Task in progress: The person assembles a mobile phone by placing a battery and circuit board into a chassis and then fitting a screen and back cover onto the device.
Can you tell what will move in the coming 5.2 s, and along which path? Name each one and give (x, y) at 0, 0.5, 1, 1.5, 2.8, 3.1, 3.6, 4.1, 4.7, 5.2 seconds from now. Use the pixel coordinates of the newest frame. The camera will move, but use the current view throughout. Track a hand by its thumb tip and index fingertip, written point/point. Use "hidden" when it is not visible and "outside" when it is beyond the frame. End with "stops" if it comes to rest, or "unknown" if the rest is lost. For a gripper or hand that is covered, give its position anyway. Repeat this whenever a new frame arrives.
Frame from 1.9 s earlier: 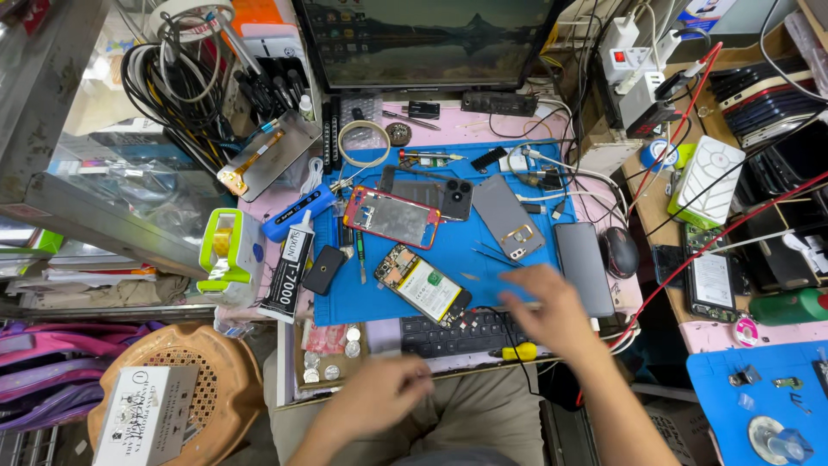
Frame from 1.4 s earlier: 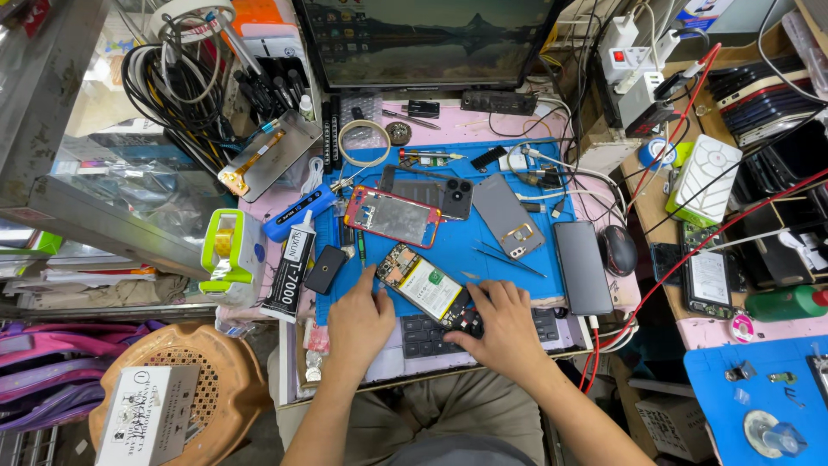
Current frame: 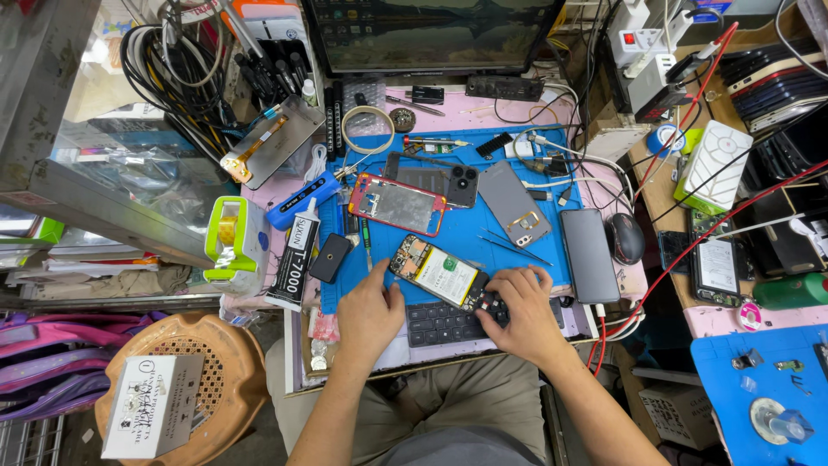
opened smartphone with exposed battery and screen: (441, 274) (440, 274) (437, 273) (434, 268) (448, 249) (449, 248) (423, 244) (399, 247) (422, 276) (422, 273)
blue tweezers: (515, 247) (515, 247) (515, 247) (515, 247) (515, 247) (515, 247) (515, 247) (515, 246) (538, 206) (425, 158)
black power lead with red and black clips: hidden hidden hidden (482, 313) (478, 375) stops
left hand: (395, 286)/(386, 259) (441, 327)/(440, 309) (448, 295)/(455, 308) (446, 291)/(454, 299) (430, 266)/(405, 249) (439, 274)/(423, 235) (437, 270)/(426, 241) (409, 267)/(412, 254) (425, 296)/(410, 267) (424, 293)/(411, 267)
right hand: (480, 315)/(489, 290) (475, 311)/(462, 281) (481, 314)/(476, 302) (480, 311)/(482, 317) (481, 251)/(462, 237) (481, 255)/(464, 234) (453, 278)/(432, 250) (525, 255)/(527, 243) (544, 220)/(544, 210) (435, 190)/(433, 181)

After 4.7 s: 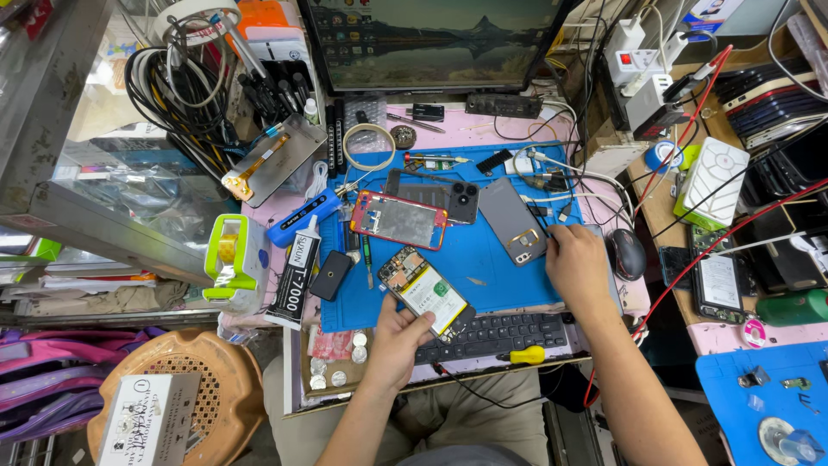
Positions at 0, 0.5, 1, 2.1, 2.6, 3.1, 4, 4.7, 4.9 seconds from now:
opened smartphone with exposed battery and screen: (426, 293) (425, 292) (425, 293) (412, 287) (416, 287) (449, 306) stops
red phone back cover: (399, 220) (399, 220) (408, 216) (468, 226) (465, 236) (461, 253) (457, 260) (463, 274) (461, 275)
blue tweezers: (543, 224) (431, 175) stops
left hand: (429, 313)/(414, 284) (427, 310)/(415, 283) (428, 311)/(415, 281) (412, 301)/(400, 276) (419, 307)/(381, 259) (454, 284)/(462, 266) (461, 291)/(458, 284) (460, 264)/(450, 259) (446, 252)/(439, 250)
right hand: (549, 238)/(549, 229) (440, 207)/(438, 198) (441, 199)/(444, 200) (500, 229)/(495, 217) (499, 235)/(491, 226) (488, 246)/(479, 239) (483, 252)/(474, 245) (482, 260)/(474, 253) (483, 261)/(474, 255)

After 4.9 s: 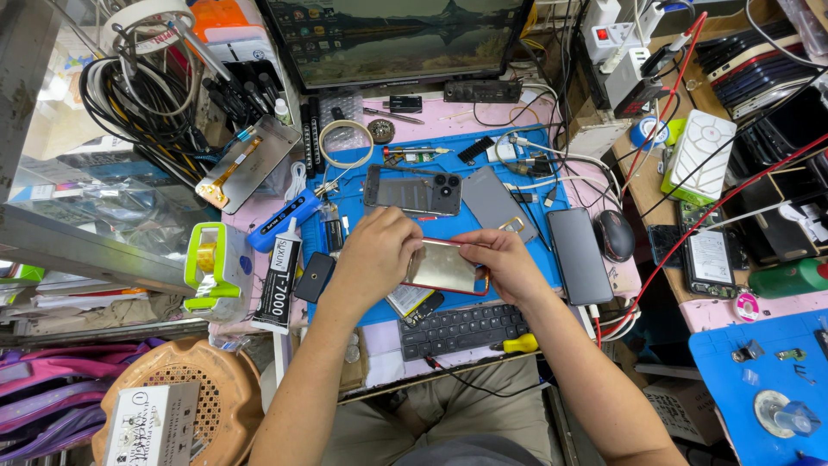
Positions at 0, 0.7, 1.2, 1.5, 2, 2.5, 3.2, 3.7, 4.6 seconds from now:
left hand: (420, 243)/(413, 242) (417, 250)/(412, 245) (416, 235)/(416, 235) (425, 248)/(422, 244) (427, 261)/(420, 258) stops

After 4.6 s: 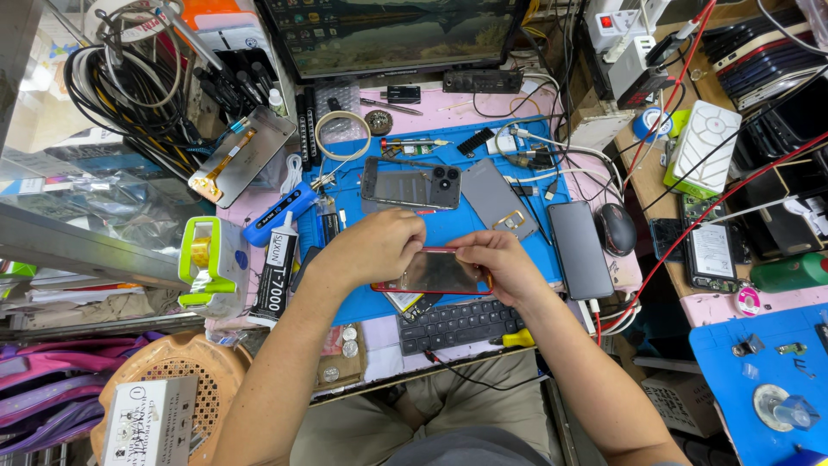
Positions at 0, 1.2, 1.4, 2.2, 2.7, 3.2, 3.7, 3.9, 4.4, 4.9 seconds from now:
opened smartphone with exposed battery and screen: (409, 302) (409, 302) (409, 302) (388, 291) (387, 291) (377, 253) (423, 247) stops
red phone back cover: (435, 272) (439, 237) (433, 235) (440, 235) (442, 236) (428, 237) (442, 242) (439, 244) (394, 243) (395, 242)
left hand: (419, 249)/(413, 245) (388, 320)/(374, 312) (392, 314)/(375, 312) (380, 320)/(383, 302) (372, 322)/(380, 283) (375, 281)/(362, 258) (411, 265)/(383, 230) (413, 265)/(385, 231) (412, 261)/(382, 220) (412, 256)/(391, 229)
right hand: (461, 252)/(451, 250) (473, 237)/(465, 227) (468, 240)/(460, 229) (474, 244)/(467, 234) (475, 245)/(468, 235) (459, 257)/(455, 243) (458, 258)/(440, 241) (454, 258)/(435, 240) (449, 262)/(435, 244) (438, 269)/(434, 245)

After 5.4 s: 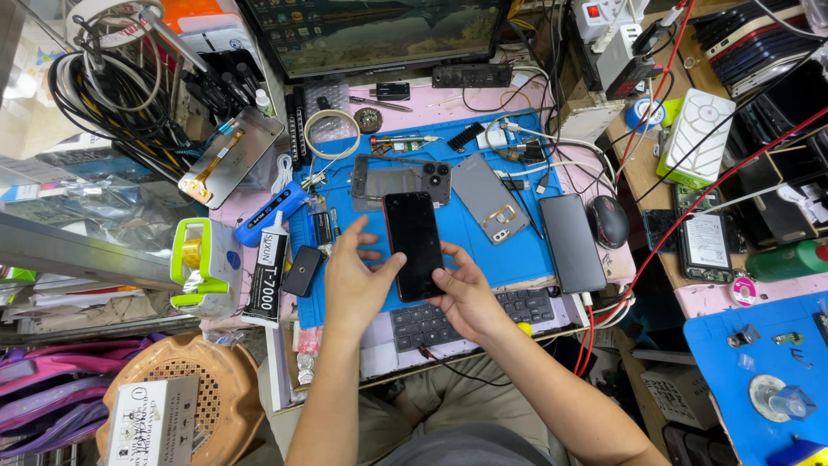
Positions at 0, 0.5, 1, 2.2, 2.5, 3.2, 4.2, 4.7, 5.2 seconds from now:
opened smartphone with exposed battery and screen: (415, 246) (413, 250) (423, 238) (415, 257) (417, 259) (411, 274) (432, 262) (432, 255) (431, 249)
red phone back cover: (393, 246) (391, 249) (404, 238) (394, 260) (396, 262) (391, 279) (432, 262) (432, 255) (431, 248)
left hand: (398, 256)/(370, 223) (398, 253)/(390, 248) (422, 283)/(405, 303) (390, 204)/(396, 227) (401, 213)/(402, 217) (424, 222)/(422, 224) (435, 237)/(435, 226) (411, 208)/(420, 195) (403, 219)/(410, 209)
right hand: (436, 269)/(432, 244) (434, 272)/(429, 249) (443, 264)/(441, 240) (433, 295)/(434, 256) (434, 295)/(435, 259) (431, 304)/(433, 267) (450, 264)/(448, 243) (455, 257)/(461, 229) (444, 260)/(444, 241)

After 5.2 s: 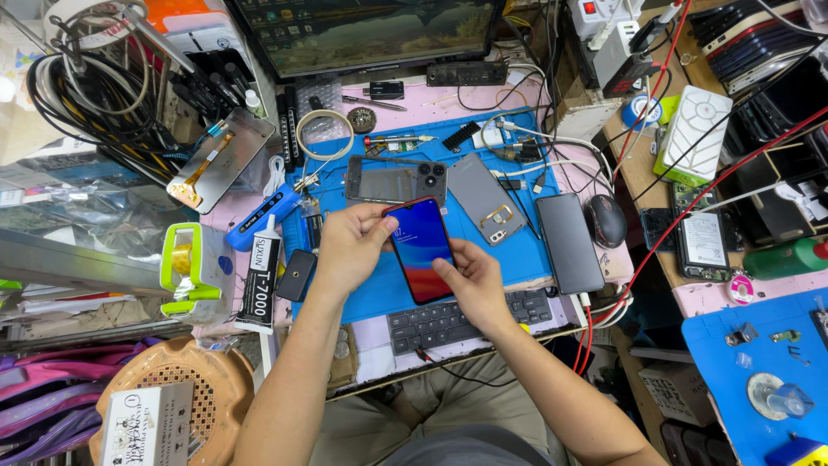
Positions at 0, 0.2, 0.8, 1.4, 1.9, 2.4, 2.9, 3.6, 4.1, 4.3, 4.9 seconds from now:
opened smartphone with exposed battery and screen: (423, 250) (429, 242) (445, 230) (437, 251) (438, 260) (436, 259) (437, 266) (434, 272) (434, 274) (435, 276) (440, 261)
red phone back cover: (423, 250) (429, 242) (442, 230) (443, 252) (440, 260) (438, 259) (440, 266) (443, 282) (439, 283) (438, 288) (440, 263)
left hand: (394, 221)/(401, 211) (399, 220)/(398, 200) (428, 249)/(419, 228) (426, 263)/(435, 245) (427, 268)/(436, 254) (427, 267)/(428, 256) (426, 272)/(428, 263) (428, 285)/(441, 274) (437, 294)/(448, 287) (433, 304)/(444, 296) (421, 277)/(409, 245)
right hand: (437, 261)/(437, 241) (442, 254)/(442, 238) (448, 251)/(449, 224) (447, 262)/(445, 239) (446, 268)/(445, 250) (445, 267)/(449, 250) (446, 277)/(456, 246) (444, 290)/(453, 275) (448, 292)/(464, 281) (453, 302)/(475, 270) (456, 270)/(465, 259)

